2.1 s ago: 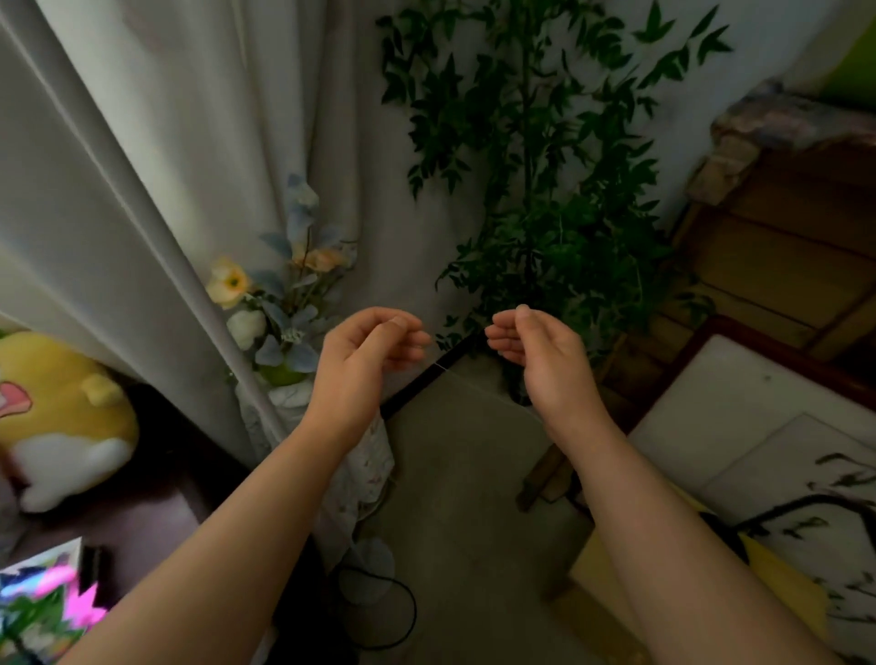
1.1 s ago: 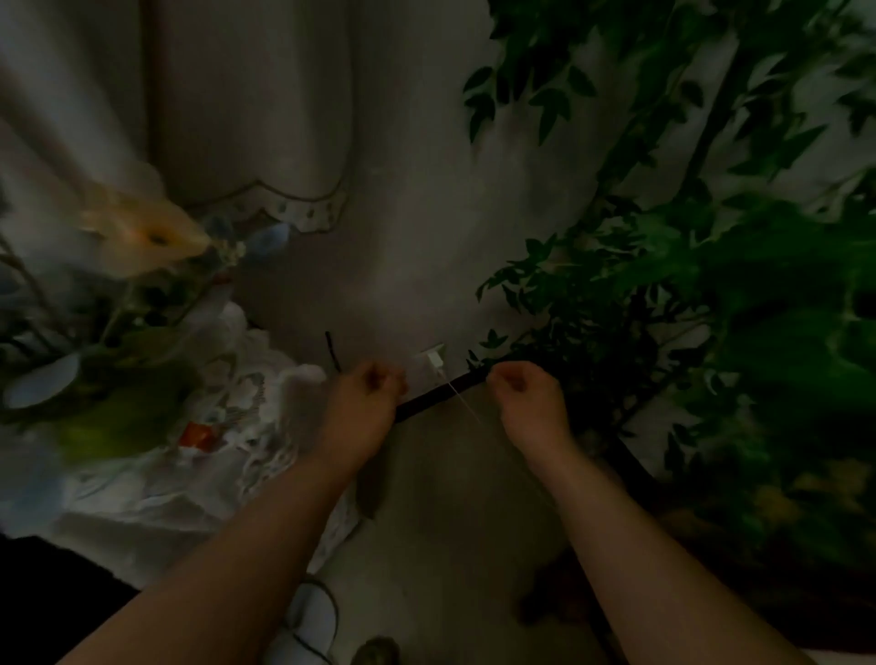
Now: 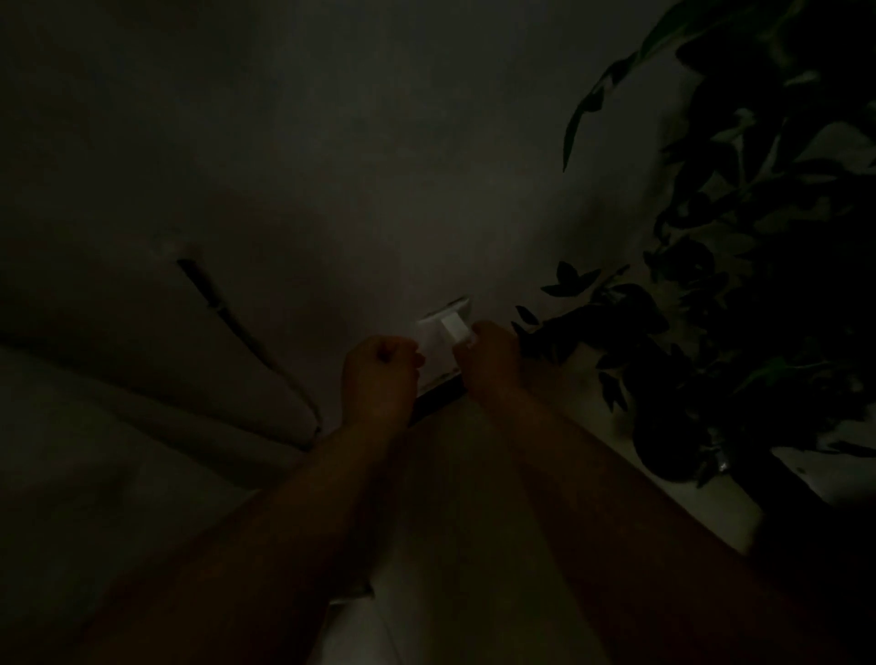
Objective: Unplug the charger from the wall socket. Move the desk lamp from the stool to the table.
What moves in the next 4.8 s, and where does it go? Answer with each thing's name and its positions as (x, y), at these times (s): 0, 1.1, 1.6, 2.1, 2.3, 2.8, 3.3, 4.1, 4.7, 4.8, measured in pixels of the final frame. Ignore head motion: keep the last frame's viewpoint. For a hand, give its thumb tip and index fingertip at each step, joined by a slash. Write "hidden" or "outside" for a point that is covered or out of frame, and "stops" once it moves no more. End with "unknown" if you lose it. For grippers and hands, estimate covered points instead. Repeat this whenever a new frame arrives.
white charger with cable: (454, 328) (484, 360) (513, 469) (474, 615) outside hidden hidden hidden hidden hidden
left hand: (404, 344)/(417, 347) (426, 378)/(438, 395) (508, 447)/(510, 478) (469, 584)/(550, 661) unknown
right hand: (461, 342)/(463, 342) (483, 365)/(491, 366) (486, 515)/(495, 479) outside outside unknown

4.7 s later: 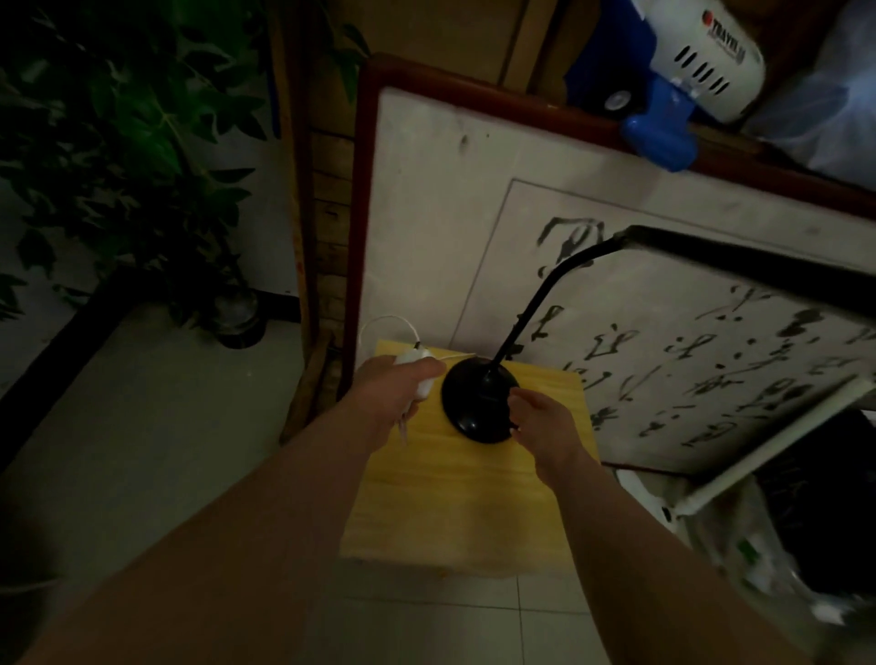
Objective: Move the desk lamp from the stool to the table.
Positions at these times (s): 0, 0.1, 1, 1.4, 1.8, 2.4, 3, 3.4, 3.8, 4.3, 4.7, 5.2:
white charger with cable: (416, 370) (421, 370) (443, 388) (438, 393) (445, 370) (529, 231) hidden hidden hidden hidden hidden hidden
black gooseneck desk lamp: (480, 398) (480, 398) (482, 402) (480, 412) (493, 399) (619, 297) outside hidden hidden hidden hidden hidden
left hand: (441, 363)/(427, 383) (446, 368)/(431, 386) (464, 396)/(431, 383) (460, 406)/(430, 394) (473, 386)/(446, 382) (595, 261)/(533, 245) unknown
right hand: (511, 396)/(508, 392) (514, 394)/(518, 390) (491, 386)/(504, 398) (487, 397)/(501, 406) (502, 381)/(511, 393) (618, 250)/(614, 294) outside unknown

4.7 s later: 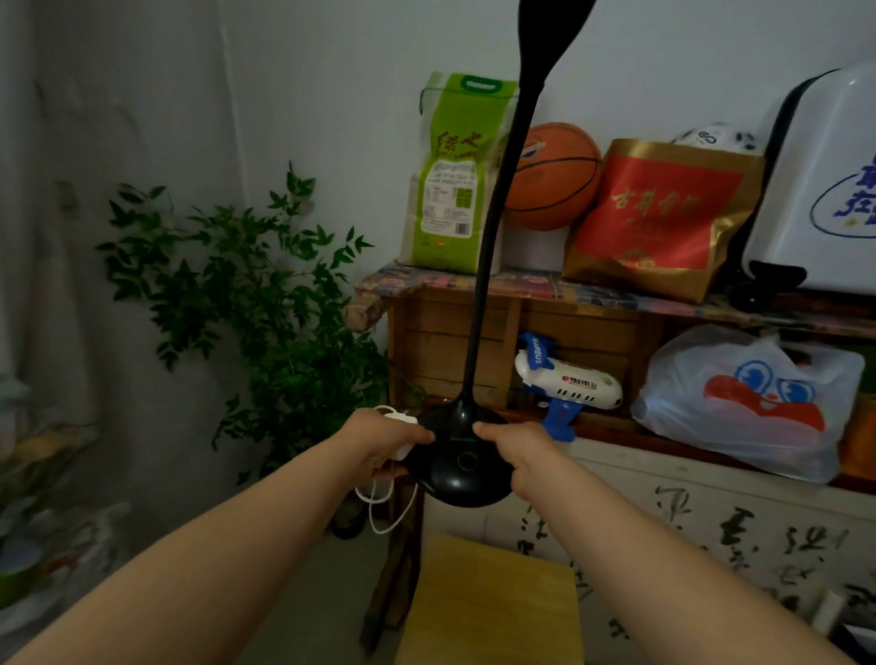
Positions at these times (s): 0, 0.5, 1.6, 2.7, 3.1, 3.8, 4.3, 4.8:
white charger with cable: (402, 425) (239, 478) outside hidden hidden hidden hidden hidden
black gooseneck desk lamp: (463, 452) (318, 500) outside hidden hidden hidden hidden hidden
left hand: (436, 437)/(408, 430) (280, 490)/(252, 484) outside unknown
right hand: (461, 427)/(482, 433) (314, 469)/(349, 471) outside unknown

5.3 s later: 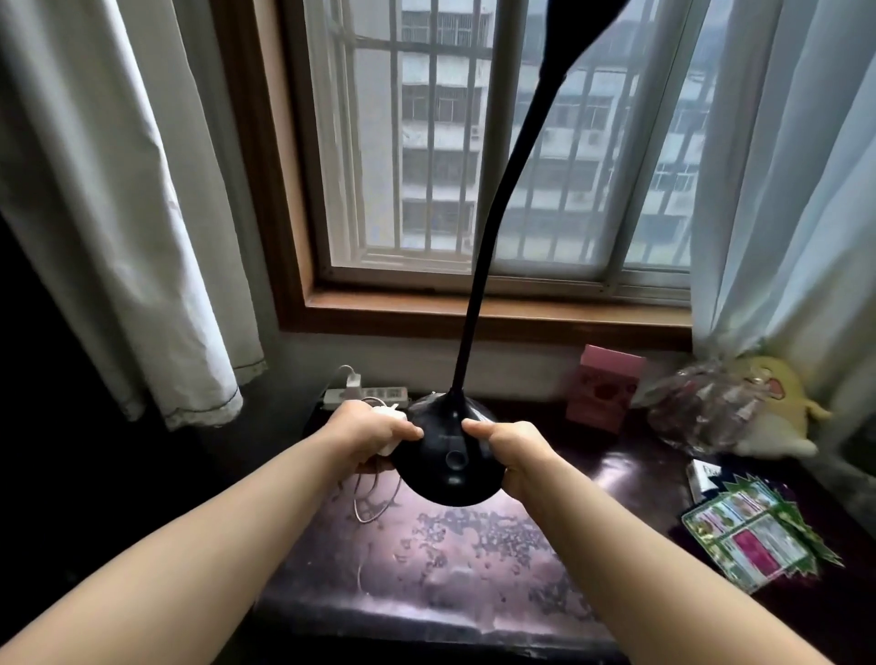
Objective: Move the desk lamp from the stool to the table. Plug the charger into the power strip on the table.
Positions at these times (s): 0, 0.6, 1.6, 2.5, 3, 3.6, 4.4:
white charger with cable: (390, 418) (439, 380) (461, 388) (483, 411) (483, 402) (482, 401) (455, 393)
black gooseneck desk lamp: (450, 447) (485, 402) (493, 409) (516, 427) (515, 422) (515, 422) (513, 409)
left hand: (423, 439)/(398, 433) (469, 393)/(450, 385) (481, 394)/(469, 398) (505, 412)/(485, 414) (501, 405)/(481, 406) (499, 404)/(478, 402) (461, 371)/(468, 397)
right hand: (454, 427)/(461, 435) (487, 388)/(491, 398) (499, 397)/(518, 406) (514, 407)/(531, 419) (514, 408)/(521, 417) (514, 409)/(518, 420) (461, 384)/(457, 396)

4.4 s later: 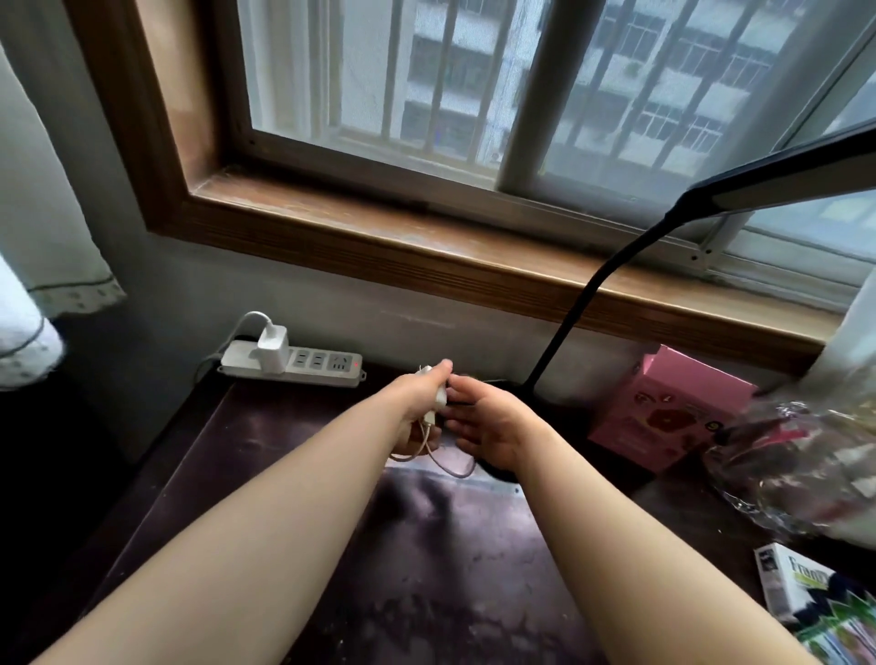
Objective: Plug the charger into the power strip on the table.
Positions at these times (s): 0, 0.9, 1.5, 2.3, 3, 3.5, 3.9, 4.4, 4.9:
white charger with cable: (434, 394) (492, 405) (437, 408) (357, 360) (324, 337) (325, 328) (329, 336) (325, 344) (309, 341)
left hand: (450, 360)/(455, 399) (425, 399)/(437, 437) (395, 361)/(419, 371) (252, 283)/(263, 288) (231, 293)/(241, 301) (212, 319)/(212, 326) (225, 342)/(229, 347) (224, 352)/(231, 343) (227, 357)/(230, 342)
right hand: (447, 381)/(437, 400) (501, 394)/(484, 397) (441, 389)/(410, 409) (368, 350)/(346, 357) (328, 328)/(312, 335) (327, 329)/(319, 327) (323, 345)/(334, 342) (322, 355)/(336, 348) (324, 336)/(318, 331)

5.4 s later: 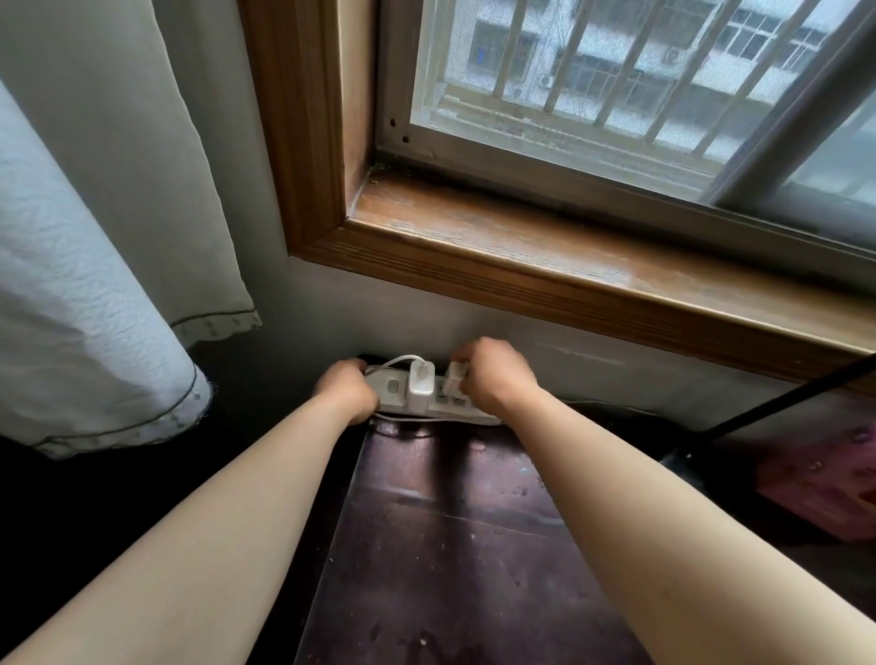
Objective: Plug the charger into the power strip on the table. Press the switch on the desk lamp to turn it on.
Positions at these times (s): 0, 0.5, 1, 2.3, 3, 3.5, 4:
black gooseneck desk lamp: (680, 465) (680, 465) (680, 465) (680, 465) (680, 465) (680, 465) (665, 475)
left hand: (373, 399)/(365, 371) (375, 399)/(367, 371) (372, 398)/(366, 372) (479, 415)/(453, 354) (708, 633)/(679, 534) outside/(754, 600) (737, 580)/(749, 574)
right hand: (472, 377)/(455, 362) (474, 377)/(460, 366) (471, 378)/(458, 366) (577, 474)/(604, 446) outside outside (743, 559)/(723, 518)

